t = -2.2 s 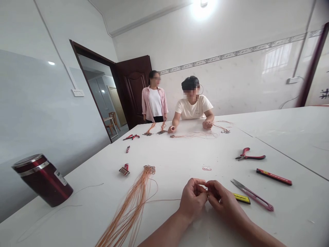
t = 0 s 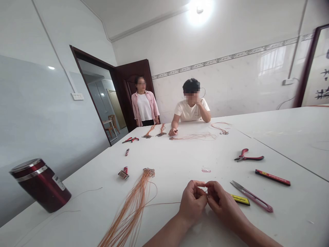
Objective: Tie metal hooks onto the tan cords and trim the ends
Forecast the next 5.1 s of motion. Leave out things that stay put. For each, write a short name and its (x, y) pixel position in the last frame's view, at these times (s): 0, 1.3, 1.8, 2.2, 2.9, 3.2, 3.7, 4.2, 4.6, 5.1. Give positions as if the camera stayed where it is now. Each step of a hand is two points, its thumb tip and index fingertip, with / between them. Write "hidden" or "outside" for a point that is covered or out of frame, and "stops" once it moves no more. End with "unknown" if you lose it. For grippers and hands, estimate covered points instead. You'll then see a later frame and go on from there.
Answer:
yellow and black lighter: (239, 199) (239, 199) (239, 199) (239, 199) (228, 192) (229, 194) (224, 200) (223, 203) stops
tan cord with metal hook: (207, 193) (206, 192) (206, 190) (211, 191) (208, 188) (209, 188) (213, 196) (213, 197) (213, 197) (214, 200)
left hand: (206, 197)/(206, 187) (206, 195)/(204, 186) (209, 194)/(205, 186) (213, 194)/(209, 185) (208, 190)/(204, 180) (210, 191)/(206, 182) (214, 198)/(211, 189) (214, 201)/(211, 190) (213, 201)/(211, 190) (217, 203)/(213, 190)

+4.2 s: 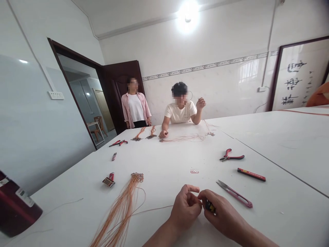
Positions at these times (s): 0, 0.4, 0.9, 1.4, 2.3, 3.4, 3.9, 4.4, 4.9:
yellow and black lighter: (210, 206) (211, 204) (210, 206) (209, 209) (209, 211) (216, 199) (214, 201) (218, 200) (213, 199)
tan cord with metal hook: (200, 200) (201, 200) (202, 203) (202, 206) (203, 209) (203, 197) (203, 197) (200, 192) (202, 196)
left hand: (202, 204)/(199, 193) (201, 205)/(199, 193) (204, 206)/(201, 193) (202, 211)/(203, 195) (203, 212)/(202, 195) (203, 198)/(199, 185) (203, 197)/(198, 184) (200, 193)/(195, 182) (201, 195)/(198, 187)
right hand: (209, 209)/(201, 204) (208, 206)/(203, 202) (209, 209)/(201, 201) (209, 213)/(199, 205) (212, 216)/(197, 203) (210, 200)/(205, 189) (216, 204)/(204, 187) (210, 200)/(206, 194) (207, 198)/(204, 199)

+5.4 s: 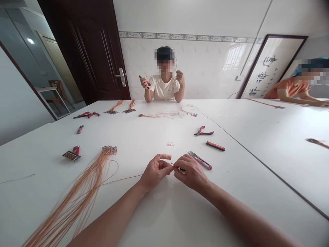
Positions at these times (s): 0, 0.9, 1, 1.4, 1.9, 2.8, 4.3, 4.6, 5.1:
yellow and black lighter: (182, 170) (183, 171) (183, 171) (183, 171) (186, 168) hidden (190, 169) stops
right hand: (178, 168)/(176, 173) (178, 168)/(176, 172) (179, 166)/(177, 170) (176, 168)/(177, 172) (178, 164)/(178, 169) (178, 161)/(175, 162) (180, 164)/(177, 157) (178, 166)/(177, 161) (178, 163)/(178, 158)

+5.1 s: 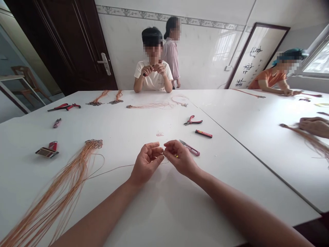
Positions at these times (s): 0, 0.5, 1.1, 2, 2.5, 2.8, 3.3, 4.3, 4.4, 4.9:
yellow and black lighter: (176, 156) (175, 157) (175, 157) (187, 158) stops
pink thread snips: (190, 148) (190, 148) (190, 148) (182, 144) (174, 141) (170, 156) (172, 154) (162, 155) stops
left hand: (163, 156)/(159, 145) (164, 156)/(161, 146) (164, 157)/(161, 149) (159, 155)/(156, 147) (159, 154)/(158, 149) (162, 156)/(160, 153) (166, 159)/(165, 154) (157, 152)/(155, 144) (157, 153)/(156, 145) (159, 156)/(159, 146)
right hand: (165, 152)/(165, 148) (166, 154)/(164, 150) (165, 154)/(163, 152) (185, 146)/(185, 150) (177, 144)/(172, 144) (163, 157)/(162, 157) (166, 155)/(167, 158) (162, 159)/(157, 150) (160, 161)/(157, 150) (161, 159)/(159, 161)

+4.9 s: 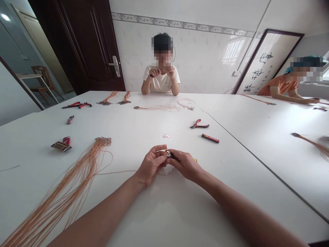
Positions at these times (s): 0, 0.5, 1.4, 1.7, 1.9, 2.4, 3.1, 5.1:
yellow and black lighter: (195, 161) (195, 161) (179, 148) (178, 155) (179, 156) (177, 154) (175, 155) (182, 157)
pink thread snips: (172, 156) (190, 143) (197, 151) stops
tan cord with metal hook: (167, 154) (168, 153) (166, 150) (165, 148) (165, 148) (166, 150) (169, 151) hidden
left hand: (166, 156)/(166, 147) (168, 155)/(165, 147) (166, 153)/(164, 147) (165, 153)/(162, 147) (164, 152)/(162, 146) (166, 153)/(163, 147) (168, 155)/(166, 149) (175, 163)/(174, 157)
right hand: (168, 159)/(166, 161) (186, 144)/(187, 144) (180, 147)/(179, 154) (176, 146)/(173, 157) (177, 146)/(173, 157) (176, 146)/(178, 161) (175, 149)/(178, 161) unknown

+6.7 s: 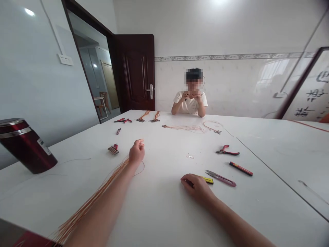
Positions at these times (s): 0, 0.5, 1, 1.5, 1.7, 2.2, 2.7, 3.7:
tan cord with metal hook: hidden hidden hidden hidden hidden hidden (143, 146) (188, 169)
left hand: (144, 147)/(145, 140) (141, 152)/(147, 147) (142, 151)/(147, 146) (143, 152)/(146, 148) (142, 152)/(147, 149) (143, 152)/(148, 149) (143, 147)/(145, 143) (186, 171)/(185, 162)
right hand: (186, 180)/(182, 182) (186, 180)/(182, 182) (186, 179)/(182, 183) (187, 179)/(183, 182) (187, 179)/(183, 183) (187, 179)/(183, 183) (187, 179)/(183, 183) (191, 166)/(189, 171)

